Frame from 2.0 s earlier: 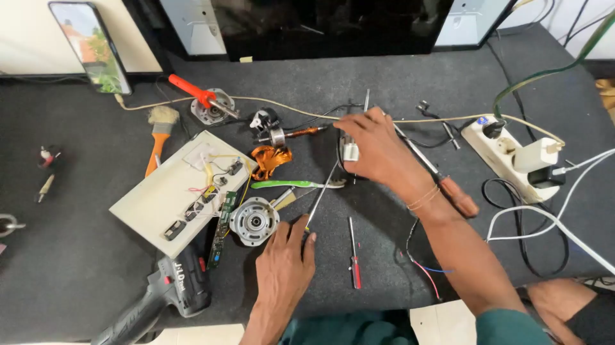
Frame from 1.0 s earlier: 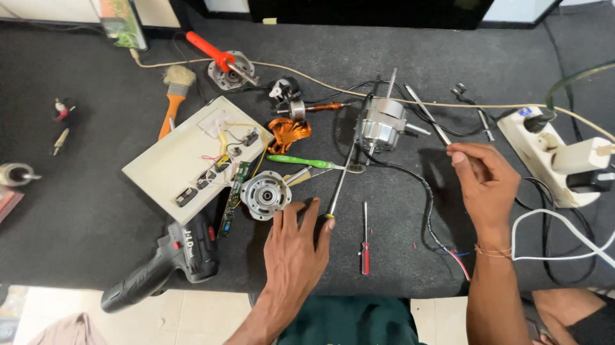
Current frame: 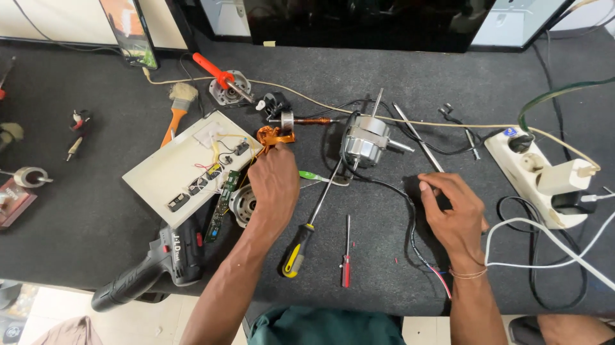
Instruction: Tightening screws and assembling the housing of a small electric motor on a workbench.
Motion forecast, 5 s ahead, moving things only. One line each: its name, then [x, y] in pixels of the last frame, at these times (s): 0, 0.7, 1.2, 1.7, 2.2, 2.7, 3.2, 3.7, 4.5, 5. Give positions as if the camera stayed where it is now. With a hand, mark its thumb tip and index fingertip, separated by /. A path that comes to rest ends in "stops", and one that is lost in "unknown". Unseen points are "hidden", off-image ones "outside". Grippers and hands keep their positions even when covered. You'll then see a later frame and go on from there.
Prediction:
silver electric motor with black cable: [366, 140] [366, 140] [366, 140] [358, 142] [358, 144] [356, 139] [355, 139] [353, 137] [351, 137] [358, 137]
small silver screw: hidden [372, 142] [343, 134] [345, 128] [345, 132] [344, 134] [345, 135] [342, 136] [340, 137] hidden
left hand: [277, 155]/[281, 166] [368, 140]/[371, 135] [341, 143]/[345, 126] [335, 139]/[342, 132] [337, 140]/[343, 134] [344, 144]/[340, 135] [341, 139]/[343, 139] [334, 139]/[344, 150] [342, 141]/[347, 151] [316, 129]/[325, 142]
right hand: [422, 181]/[419, 177] [369, 152]/[377, 130] [347, 132]/[348, 125] [354, 121]/[344, 119] [352, 126]/[346, 121] [346, 129]/[344, 122] [348, 129]/[345, 123] [347, 128]/[342, 125] [344, 134]/[338, 135] [361, 159]/[383, 153]

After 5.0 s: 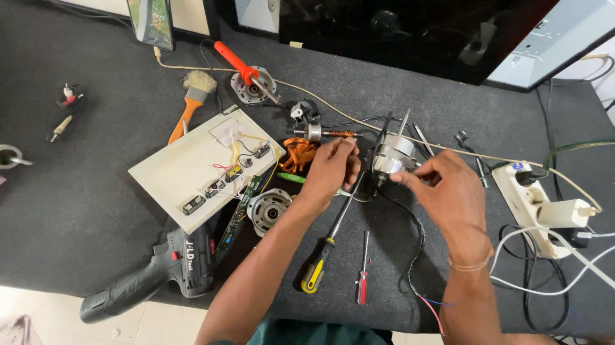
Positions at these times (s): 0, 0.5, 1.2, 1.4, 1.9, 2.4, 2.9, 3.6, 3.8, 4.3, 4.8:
silver electric motor with black cable: [394, 156] [392, 159] [409, 173] stops
small silver screw: hidden hidden hidden hidden [410, 209] [426, 210] [415, 205] [410, 224] [414, 217] [414, 208] hidden
left hand: [350, 142]/[357, 156] [365, 155]/[368, 162] [402, 185]/[404, 197] [403, 183]/[406, 193] [415, 200]/[410, 220] [375, 200]/[360, 219] [411, 208]/[421, 195] [407, 220]/[407, 222] [407, 213]/[402, 215] [407, 211]/[403, 210] [403, 180]/[392, 189]
right hand: [395, 179]/[417, 175] [453, 172]/[446, 172] [464, 212]/[459, 205] [435, 227]/[437, 215] [415, 214]/[417, 197] [433, 211]/[435, 202] [406, 219]/[421, 193] [410, 230]/[428, 200] [418, 223]/[434, 208] [412, 216]/[428, 203] [422, 209]/[435, 202]

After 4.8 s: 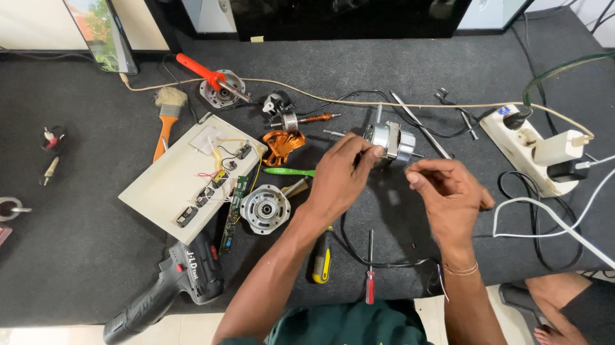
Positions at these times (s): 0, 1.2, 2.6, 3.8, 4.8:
left hand: [379, 147]/[372, 159] [388, 147]/[384, 150] [391, 151]/[401, 147] [395, 156]/[399, 148] [385, 156]/[398, 148]
right hand: [407, 173]/[419, 163] [400, 164]/[405, 156] [404, 164]/[408, 157] [402, 160]/[407, 155] [409, 160]/[416, 155]

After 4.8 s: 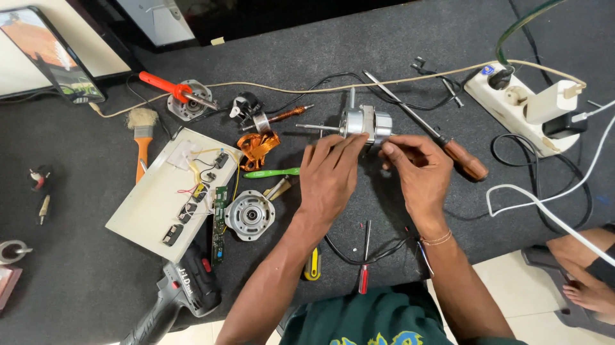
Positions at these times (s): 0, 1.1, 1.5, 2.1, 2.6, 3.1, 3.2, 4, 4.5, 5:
left hand: [356, 146]/[366, 136] [360, 145]/[360, 139] [377, 150]/[364, 139] [377, 143]/[360, 139] [377, 146]/[360, 140] stops
right hand: [385, 144]/[392, 137] [379, 150]/[378, 140] [380, 150]/[380, 140] [389, 150]/[391, 136] [386, 139]/[387, 134] stops

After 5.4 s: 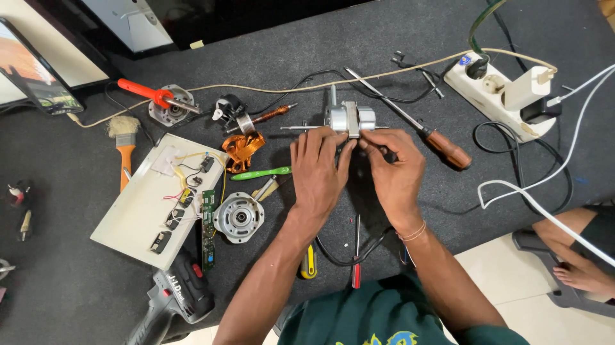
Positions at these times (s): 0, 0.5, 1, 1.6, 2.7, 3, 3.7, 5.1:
yellow and black screwdriver: [308, 251] [308, 251] [308, 251] [308, 251] [308, 251] [308, 251] [308, 251] [283, 244]
left hand: [355, 142]/[344, 137] [354, 143]/[344, 138] [353, 141]/[344, 138] [348, 139]/[340, 137] [325, 137]/[335, 129] [326, 138]/[332, 129] [323, 135]/[331, 126] [288, 262]/[280, 263]
right hand: [358, 138]/[362, 134] [359, 142]/[366, 129] [359, 137]/[366, 125] [357, 139]/[363, 127] [333, 138]/[356, 127] [335, 135]/[353, 123] [334, 135]/[352, 127] [339, 138]/[353, 128]

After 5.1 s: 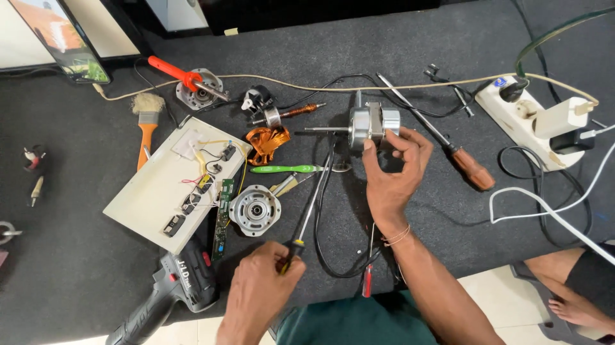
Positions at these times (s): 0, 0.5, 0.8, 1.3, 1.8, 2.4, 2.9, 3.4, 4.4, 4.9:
yellow and black screwdriver: [299, 242] [238, 253] [243, 257] [290, 244] [306, 244] stops
large wooden-handled screwdriver: [449, 147] [449, 147] [449, 147] [449, 147] [449, 147] [449, 147] [449, 147] [449, 147] [582, 52] [243, 93]
left hand: [298, 261]/[289, 261] [240, 265]/[236, 265] [248, 268]/[239, 274] [290, 255]/[279, 249] [202, 262]/[202, 253] [127, 221]/[114, 221] [139, 194]/[112, 187] [456, 193]/[465, 181] [582, 68]/[607, 28] [164, 63]/[148, 53]

